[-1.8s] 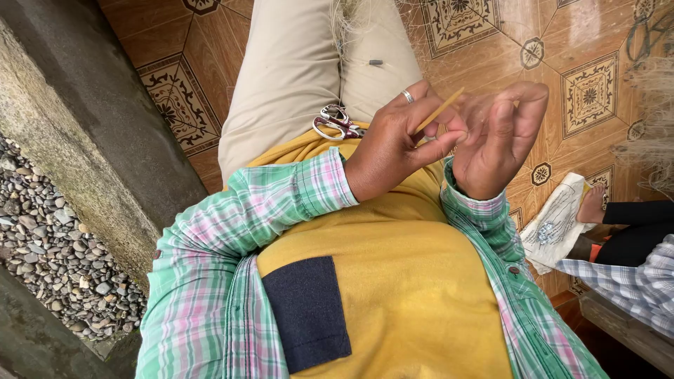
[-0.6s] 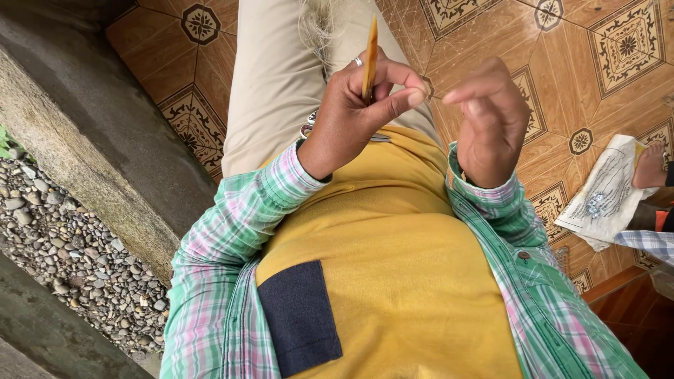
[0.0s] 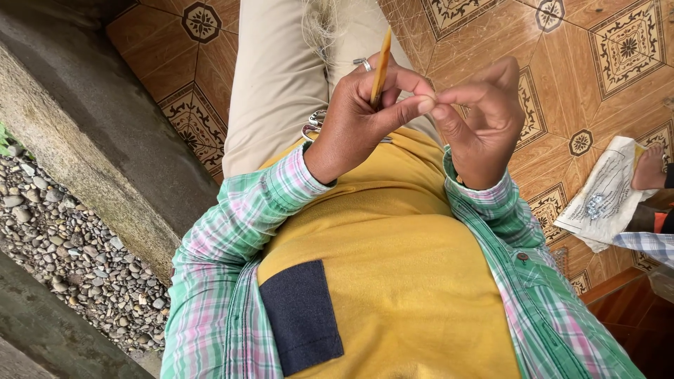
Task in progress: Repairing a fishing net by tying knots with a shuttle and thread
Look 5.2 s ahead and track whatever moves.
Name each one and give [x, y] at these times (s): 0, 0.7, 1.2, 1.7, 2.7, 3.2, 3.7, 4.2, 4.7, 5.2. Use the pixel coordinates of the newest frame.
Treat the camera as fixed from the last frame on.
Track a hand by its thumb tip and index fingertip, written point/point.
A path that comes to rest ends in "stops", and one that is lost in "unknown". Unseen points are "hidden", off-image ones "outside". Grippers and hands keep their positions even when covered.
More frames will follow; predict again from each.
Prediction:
orange netting shuttle: [378, 86] [382, 91] [388, 95] [398, 91] [392, 73] [386, 71] [389, 80] [389, 83] [385, 89] [385, 95]
left hand: [431, 103]/[432, 95] [434, 102]/[434, 98] [438, 103]/[440, 95] [444, 103]/[440, 103] [446, 95]/[433, 101] [440, 92]/[429, 94] [442, 92]/[432, 99] [441, 95]/[434, 101] [436, 100]/[431, 109] [439, 108]/[426, 122]
right hand: [432, 100]/[439, 97] [439, 106]/[440, 107] [436, 108]/[444, 109] [436, 109]/[443, 109] [438, 115]/[438, 99] [431, 101]/[436, 99] [436, 108]/[436, 105] [456, 111]/[443, 105] [443, 114]/[438, 113] [442, 103]/[422, 111]

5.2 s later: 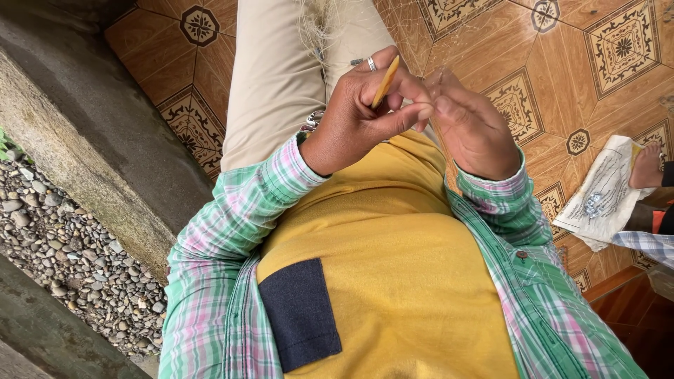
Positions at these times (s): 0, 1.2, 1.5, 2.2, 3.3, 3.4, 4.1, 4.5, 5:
orange netting shuttle: [380, 95] [383, 92] [378, 84] [378, 108] [388, 108] [400, 110] [467, 160] [465, 221] [390, 160]
translucent fishing net: [432, 57] [434, 58] [433, 57] [430, 53] [433, 48] [434, 46] [433, 42] [431, 39] [427, 43]
left hand: [433, 107]/[421, 121] [428, 104]/[430, 82] [374, 95]/[395, 65] [391, 107]/[391, 101] [400, 110]/[409, 101] [398, 112]/[421, 99] [477, 170]/[485, 189] [461, 249]/[466, 252] [380, 162]/[397, 147]
right hand: [438, 102]/[418, 111] [429, 119]/[429, 114] [446, 117]/[437, 121] [444, 115]/[434, 118] [439, 116]/[432, 119] [435, 119]/[433, 116] [432, 114]/[435, 117] [452, 100]/[450, 104] [448, 104]/[446, 107]

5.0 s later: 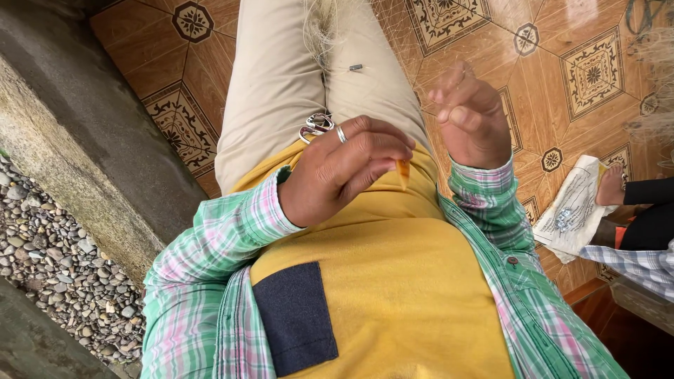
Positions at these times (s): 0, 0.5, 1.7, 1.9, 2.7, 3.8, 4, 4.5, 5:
orange netting shuttle: [401, 163] [393, 115] [371, 101] [368, 98] [373, 99] [472, 177] [392, 162] [360, 118] [374, 98]
left hand: [391, 165]/[408, 151] [403, 112]/[404, 107] [398, 95]/[408, 97] [405, 92]/[408, 95] [411, 94]/[410, 100] [455, 155]/[494, 156] [385, 158]/[428, 155] [411, 128]/[389, 103] [431, 109]/[395, 93]
right hand: [451, 115]/[448, 116] [443, 118]/[441, 119] [449, 122]/[447, 122] [450, 123]/[447, 123] [451, 122]/[446, 124] [428, 104]/[430, 111] [421, 102]/[424, 106] [433, 112]/[429, 110] [437, 112]/[426, 103]

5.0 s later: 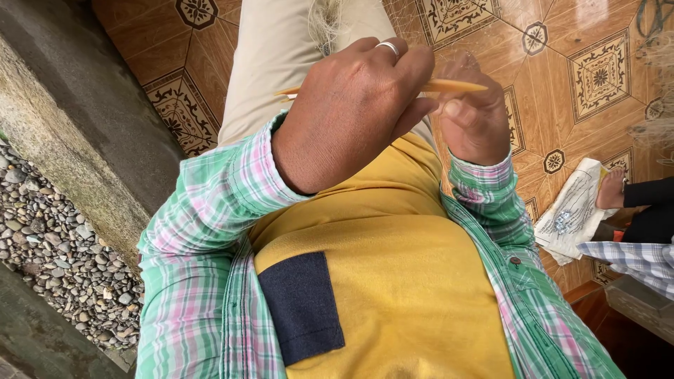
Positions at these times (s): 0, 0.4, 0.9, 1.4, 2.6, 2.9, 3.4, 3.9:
orange netting shuttle: [384, 87] [394, 102] [381, 124] [389, 142] [370, 113] [368, 105] stops
left hand: [443, 100]/[406, 82] [447, 113]/[417, 95] [408, 116]/[420, 111] [416, 127]/[444, 111] [397, 93]/[415, 89] [396, 87]/[410, 84] [391, 88]/[408, 88] [397, 81]/[407, 82]
right hand: [447, 105]/[437, 95] [449, 102]/[448, 99] [457, 106]/[453, 108] [455, 104]/[450, 110] [443, 108]/[439, 114] [442, 107]/[437, 114] [449, 107]/[443, 115] [457, 103]/[448, 112]

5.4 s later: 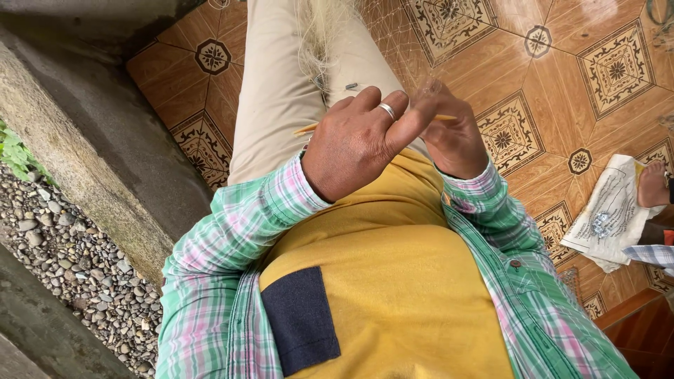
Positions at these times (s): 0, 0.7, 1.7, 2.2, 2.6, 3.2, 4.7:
orange netting shuttle: [377, 120] [456, 190] [370, 141] [368, 146] [360, 137] hidden [337, 136]
translucent fishing net: [413, 65] [415, 61] [410, 68] [411, 70] [409, 75] [415, 74] [402, 86]
left hand: [394, 118]/[425, 99] [470, 238]/[467, 251] [387, 141]/[384, 129] [387, 145]/[392, 137] [378, 132]/[386, 126] [389, 203]/[391, 200] [374, 130]/[379, 126]
right hand: [422, 126]/[414, 124] [425, 118]/[420, 128] [433, 122]/[429, 127] [438, 119]/[435, 125] [437, 125]/[434, 129] [444, 123]/[441, 127] [436, 136]/[432, 145]

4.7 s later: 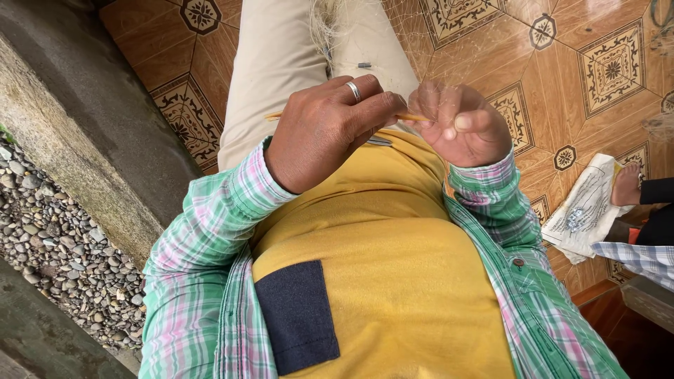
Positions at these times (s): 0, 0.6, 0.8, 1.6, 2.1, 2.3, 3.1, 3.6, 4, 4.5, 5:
orange netting shuttle: [350, 116] [395, 123] [408, 124] [347, 145] [359, 123] [367, 119] [357, 138] [355, 136] [349, 131] [340, 125] [342, 120]
translucent fishing net: [427, 65] [432, 55] [438, 50] [440, 46] [434, 46] stops
left hand: [392, 113]/[398, 109] [427, 129]/[416, 105] [432, 133]/[470, 114] [382, 166]/[395, 107] [407, 129]/[387, 135] [403, 129]/[395, 153] [403, 136]/[410, 118] [395, 131]/[394, 125] [392, 130]/[383, 128] [390, 122]/[374, 124] [388, 119]/[374, 120]
right hand: [457, 125]/[451, 135] [455, 119]/[446, 124] [444, 111]/[444, 119] [454, 107]/[452, 116] [454, 111]/[449, 116] [450, 113]/[445, 117] [437, 120]/[433, 124] [425, 127]/[418, 130] [420, 123]/[419, 129] [412, 121]/[412, 126] [403, 118]/[405, 119]

